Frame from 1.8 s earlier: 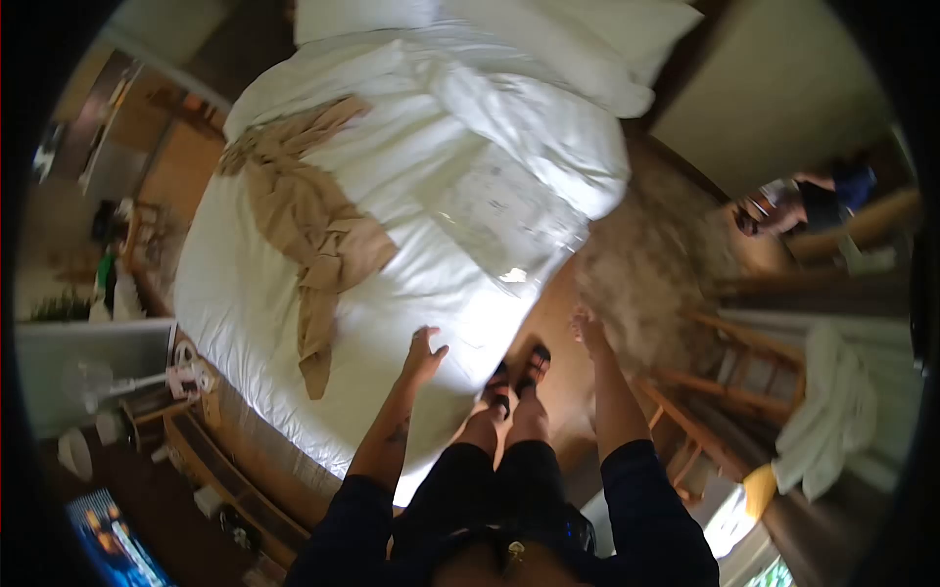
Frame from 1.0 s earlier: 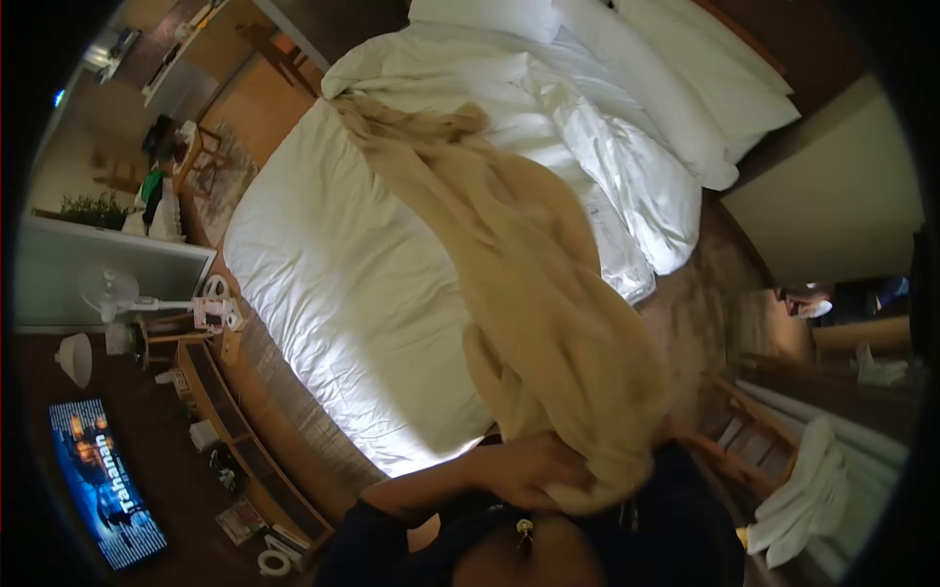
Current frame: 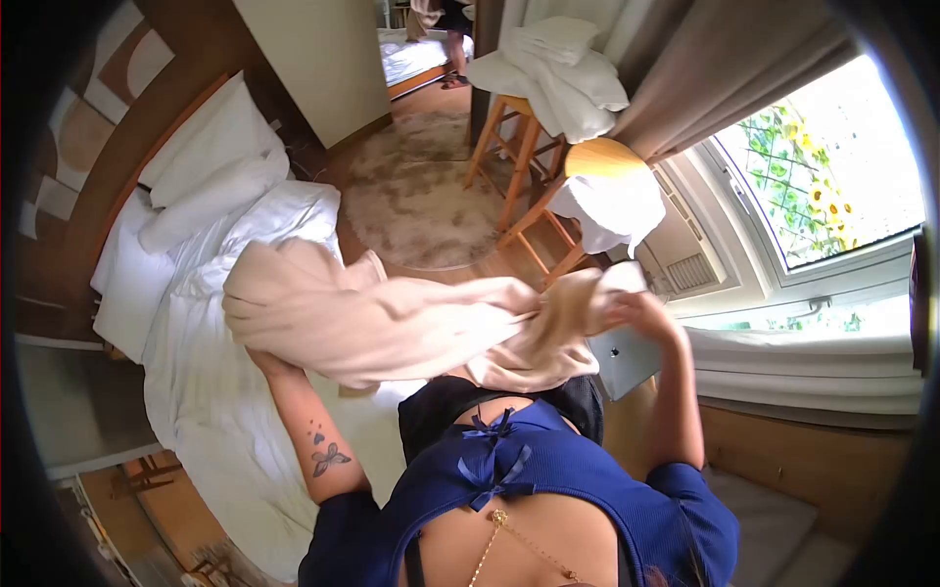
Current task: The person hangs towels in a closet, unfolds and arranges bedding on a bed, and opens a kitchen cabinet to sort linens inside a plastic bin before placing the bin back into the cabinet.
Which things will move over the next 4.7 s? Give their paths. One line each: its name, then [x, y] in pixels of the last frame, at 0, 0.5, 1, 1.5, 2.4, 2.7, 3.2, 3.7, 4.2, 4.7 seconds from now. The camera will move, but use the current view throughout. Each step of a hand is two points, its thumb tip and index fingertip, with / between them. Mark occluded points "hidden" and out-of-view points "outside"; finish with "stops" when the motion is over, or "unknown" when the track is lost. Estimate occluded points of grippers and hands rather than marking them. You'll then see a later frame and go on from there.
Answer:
beige blanket: [419, 323] [700, 341] [670, 135] [683, 87] [663, 203] [663, 203] [663, 203] hidden hidden hidden
small white cloth: [611, 210] [611, 210] [609, 211] [679, 250] [644, 309] [659, 401] [677, 545] outside outside outside
left hand: [241, 302]/[261, 274] [705, 365]/[710, 295] [692, 93]/[678, 65] [701, 63]/[693, 42] [665, 313]/[672, 310] [684, 352]/[680, 359] [700, 518]/[710, 519] unknown
right hand: [610, 308]/[616, 282] [587, 431]/[567, 371] [634, 220]/[642, 207] [717, 244]/[720, 242] [709, 308]/[699, 309] [721, 469]/[719, 459] [717, 564]/[710, 561] outside unknown

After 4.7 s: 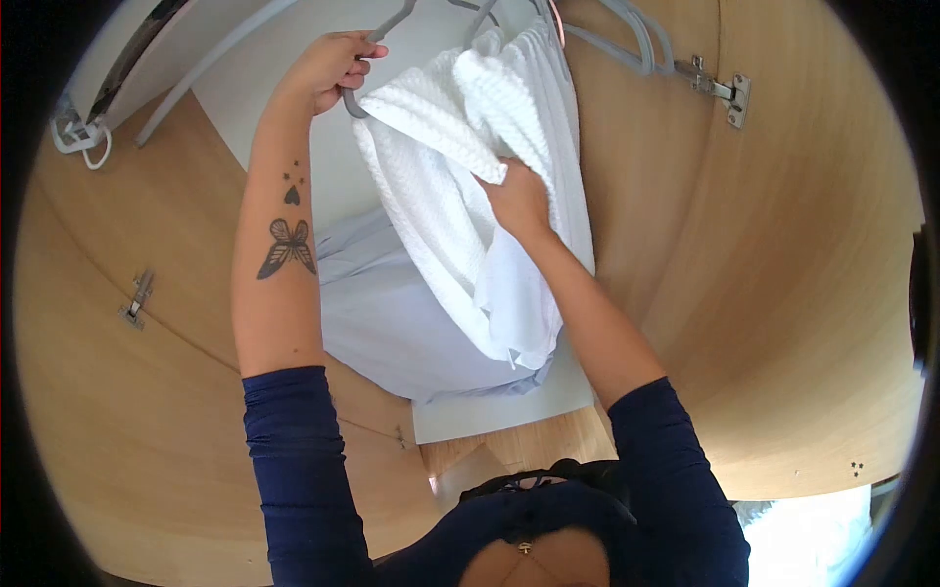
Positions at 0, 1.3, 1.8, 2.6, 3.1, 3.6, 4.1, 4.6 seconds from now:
small white cloth: [517, 301] [562, 387] [570, 418] [584, 473] [630, 496] [691, 503] [739, 573] [739, 573]
white textured towel on hanger: [433, 205] [496, 200] [459, 252] stops
left hand: [374, 39]/[382, 34] [527, 255]/[515, 242] [525, 405]/[526, 402] [626, 453]/[626, 450] [638, 507]/[636, 493] [756, 554]/[760, 537] [605, 525]/[597, 509] [467, 409]/[440, 379]
right hand: [486, 172]/[494, 165] [552, 323]/[558, 325] [581, 392]/[583, 384] [628, 459]/[635, 448] [701, 520]/[702, 512] [742, 533]/[752, 518] [746, 576]/[750, 577] [660, 508]/[654, 478]

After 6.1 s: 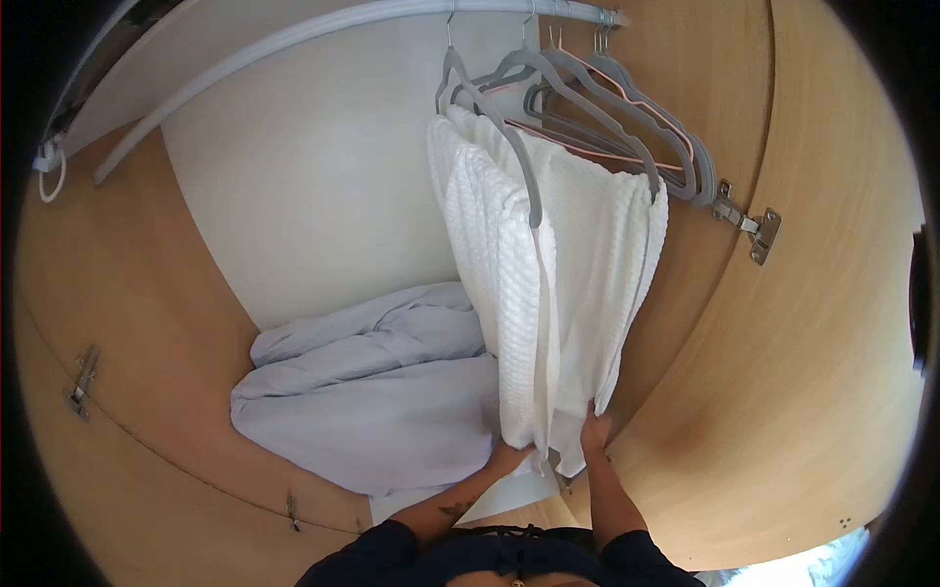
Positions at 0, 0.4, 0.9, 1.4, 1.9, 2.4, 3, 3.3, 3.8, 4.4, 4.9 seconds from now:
white textured towel on hanger: [502, 279] [518, 289] [547, 304] hidden hidden hidden hidden hidden hidden hidden hidden
white towel on hanger: [605, 286] [611, 298] [483, 328] hidden hidden hidden hidden hidden hidden hidden hidden
left hand: [530, 435]/[521, 424] [531, 449]/[529, 441] [517, 544]/[515, 535] outside outside unknown
right hand: [590, 397]/[595, 402] [578, 422]/[602, 414] outside outside unknown

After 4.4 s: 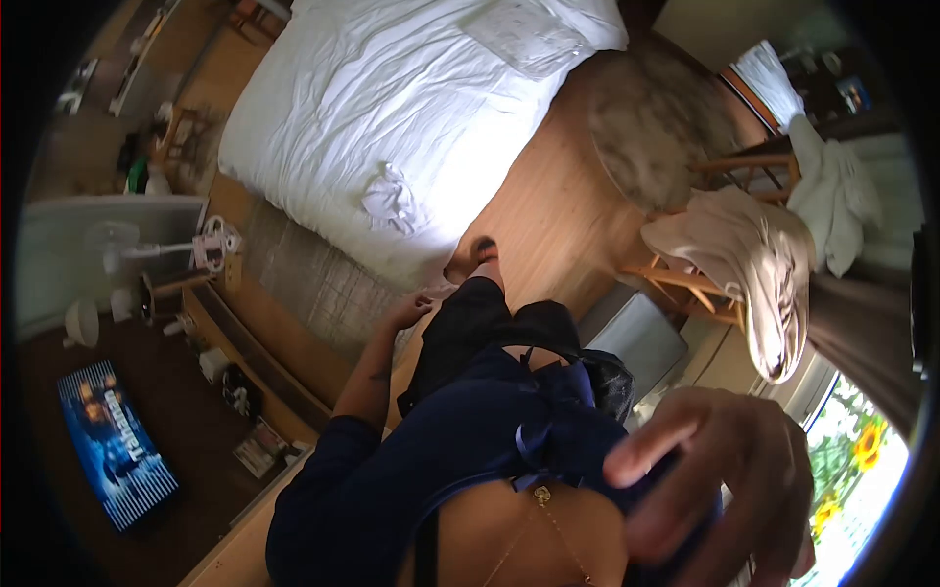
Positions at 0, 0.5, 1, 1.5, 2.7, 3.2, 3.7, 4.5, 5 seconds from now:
small white cloth: [392, 198] [414, 217] [464, 153] [637, 205] [531, 433] [595, 384] stops
left hand: [431, 303]/[429, 299] [417, 197]/[387, 198] [474, 122]/[481, 130] [655, 193]/[669, 191] [605, 259]/[606, 259] [508, 85]/[501, 78] [501, 27]/[485, 45] [572, 37]/[564, 37] [570, 13]/[565, 15]
right hand: [760, 576]/outside [543, 44]/[526, 42] [528, 98]/[546, 96] [687, 186]/[684, 189] [566, 472]/[565, 466] [665, 262]/[661, 259] [574, 55]/[581, 60] [574, 43]/[576, 47] [574, 53]/[570, 55]

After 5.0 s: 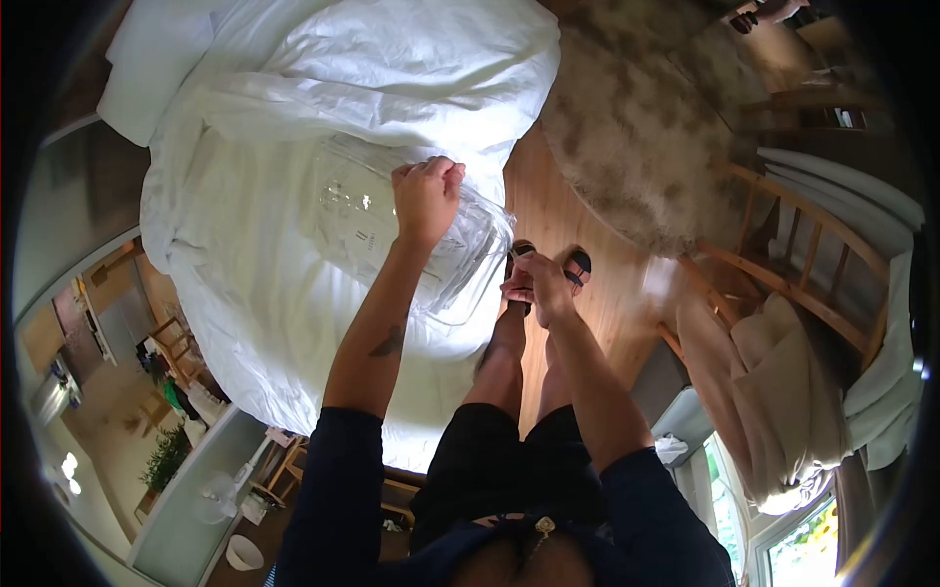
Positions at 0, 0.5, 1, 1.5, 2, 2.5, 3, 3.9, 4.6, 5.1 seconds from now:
clear plastic bag: [411, 227] [356, 240] [298, 230] [244, 271] [328, 277] [371, 231] [469, 216] [365, 337] [338, 401] [338, 401]
folded white linen: [411, 232] [361, 242] [315, 227] [264, 255] [319, 265] [359, 213] [452, 218] [357, 380] [418, 189] [409, 207]
left hand: [461, 163]/[454, 171] [250, 182]/[270, 188] [239, 224]/[258, 226] [175, 230]/[193, 229] [271, 303]/[232, 263] [278, 296]/[253, 237] [335, 266]/[370, 250] [275, 362]/[292, 365] [344, 438]/[331, 439] [410, 309]/[392, 289]
right hand: [520, 255]/[516, 265] [471, 304]/[468, 301] [366, 232]/[364, 181] [244, 341]/[229, 337] [308, 328]/[288, 310] [351, 266]/[343, 197] [448, 225]/[464, 204] [339, 410]/[345, 366] [401, 163]/[401, 119] [461, 236]/[455, 206]

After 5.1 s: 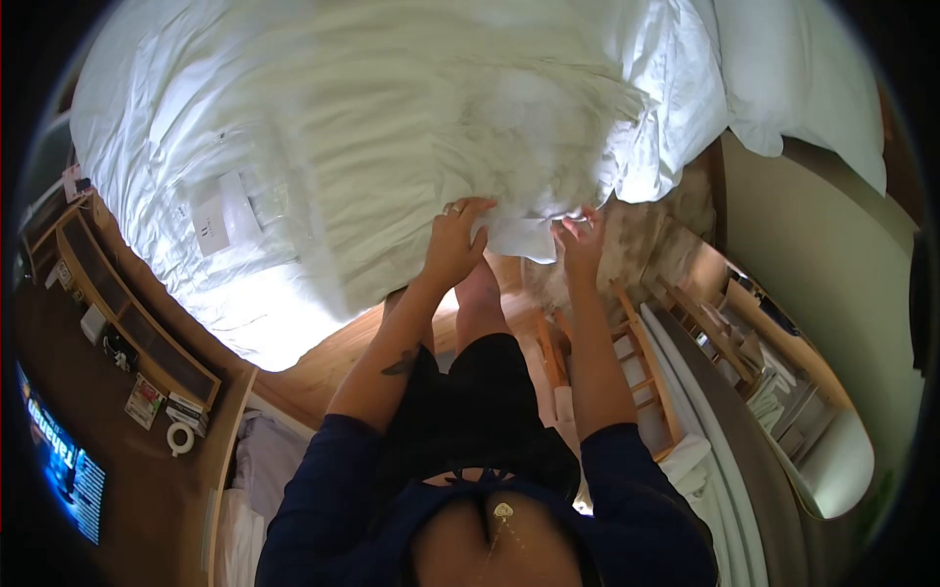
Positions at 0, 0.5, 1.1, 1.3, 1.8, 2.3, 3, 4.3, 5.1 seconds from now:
clear plastic bag: [242, 205] [242, 205] [242, 205] [242, 205] [242, 205] [242, 205] [221, 208] [222, 205] [236, 193]
white paper sheet: [521, 238] [532, 210] [532, 210] [531, 197] [599, 293] [452, 272] [295, 188] [263, 180] [265, 186]
left hand: [484, 230]/[494, 203] [463, 250]/[472, 243] [461, 233]/[453, 242] [464, 232]/[452, 240] [560, 297]/[580, 258] [373, 275]/[377, 270] [297, 177]/[287, 169] [234, 225]/[239, 221] [478, 161]/[450, 117]
right hand: [563, 224]/[582, 204] [561, 286]/[563, 283] [513, 220]/[528, 211] [515, 206]/[523, 196] [601, 292]/[589, 274] [552, 224]/[536, 201] [338, 189]/[331, 164] [249, 238]/[247, 238] [541, 171]/[565, 159]

